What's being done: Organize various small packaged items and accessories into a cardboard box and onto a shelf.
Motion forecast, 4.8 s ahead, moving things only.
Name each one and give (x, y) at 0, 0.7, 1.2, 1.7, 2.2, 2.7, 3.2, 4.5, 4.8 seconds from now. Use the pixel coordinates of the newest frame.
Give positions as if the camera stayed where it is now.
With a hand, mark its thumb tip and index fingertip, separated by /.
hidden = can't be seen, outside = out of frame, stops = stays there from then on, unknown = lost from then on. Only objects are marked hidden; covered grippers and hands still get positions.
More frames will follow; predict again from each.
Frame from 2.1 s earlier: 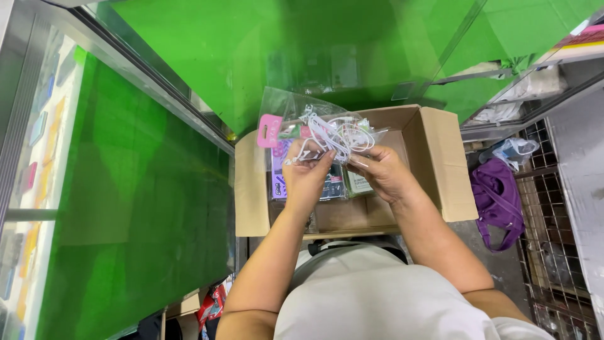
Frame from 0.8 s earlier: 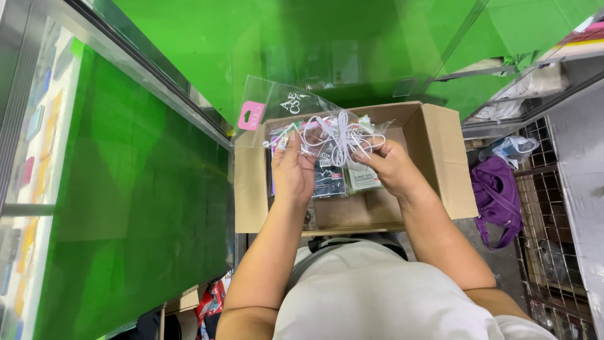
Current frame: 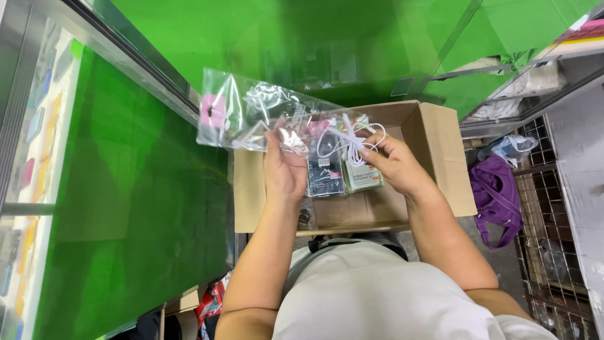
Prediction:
clear plastic bag with pink tab: (269, 118) (277, 127) (299, 131) (322, 173) (336, 182) (335, 184) (332, 186) (329, 188) (334, 183)
bundled white cable: (350, 142) (352, 144) (354, 146) (351, 163) (351, 165) (349, 165) (349, 168) (339, 174) (342, 168)
left hand: (267, 135)/(285, 117) (302, 140)/(314, 125) (320, 147)/(337, 143) (327, 168)/(332, 151) (332, 180)/(339, 143) (331, 182)/(333, 163) (330, 180)/(328, 171) (328, 156)/(326, 150) (334, 163)/(340, 155)
right hand: (363, 153)/(361, 154) (365, 157)/(362, 153) (363, 158)/(361, 151) (369, 171)/(362, 163) (367, 161)/(364, 153) (367, 164)/(362, 159) (364, 165)/(359, 158) (354, 176)/(346, 169) (355, 172)/(342, 167)

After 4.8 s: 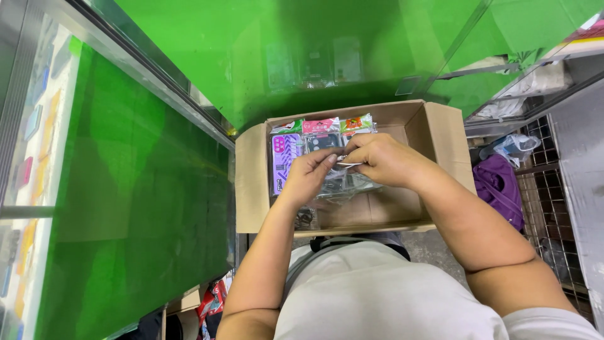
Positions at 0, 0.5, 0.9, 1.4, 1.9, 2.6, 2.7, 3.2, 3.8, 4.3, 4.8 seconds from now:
clear plastic bag with pink tab: (335, 179) (331, 177) (333, 173) (332, 161) (335, 160) (356, 141) (362, 151) (358, 166) (338, 146) (348, 186) (346, 172)
bundled white cable: (343, 164) (342, 161) (340, 160) (327, 159) (333, 162) (358, 146) (362, 157) (362, 172) (344, 170) (345, 182) (342, 170)
left hand: (335, 159)/(341, 151) (333, 153)/(335, 145) (346, 166)/(345, 140) (313, 143)/(311, 136) (325, 147)/(324, 139) (319, 161)/(296, 118) (332, 166)/(300, 115) (346, 187)/(318, 118) (335, 152)/(342, 148) (316, 161)/(329, 156) (308, 164)/(327, 158)
right hand: (357, 168)/(344, 163) (345, 173)/(352, 155) (349, 157)/(355, 144) (368, 163)/(365, 138) (350, 173)/(347, 143) (375, 142)/(376, 121) (379, 158)/(373, 141) (383, 178)/(373, 164) (371, 147)/(377, 89) (380, 159)/(361, 151) (372, 158)/(366, 111)

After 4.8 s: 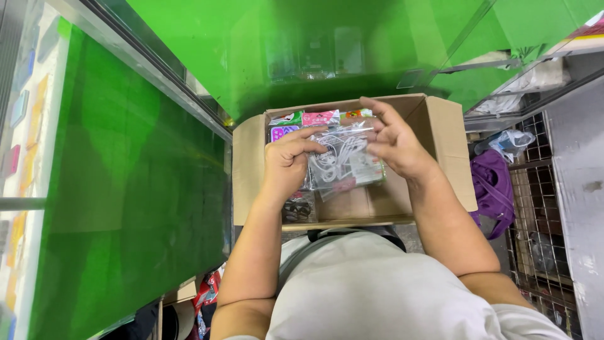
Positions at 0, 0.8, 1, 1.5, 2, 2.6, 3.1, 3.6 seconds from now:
clear plastic bag with pink tab: (342, 159) (338, 145) (334, 138) (303, 177) (291, 198) (295, 198) (289, 199) (289, 199)
bundled white cable: (338, 157) (338, 149) (333, 143) (300, 179) (289, 201) stops
left hand: (303, 154)/(323, 148) (302, 128)/(331, 127) (325, 146)/(308, 110) (299, 187)/(297, 161) (290, 215)/(288, 179) (285, 202)/(286, 201) (278, 206)/(276, 198) (334, 131)/(340, 105)
right hand: (368, 148)/(362, 101) (353, 157)/(347, 152) (347, 170)/(334, 155) (317, 184)/(311, 168) (310, 216)/(315, 212) (313, 219)/(317, 217) (324, 215)/(321, 206) outside

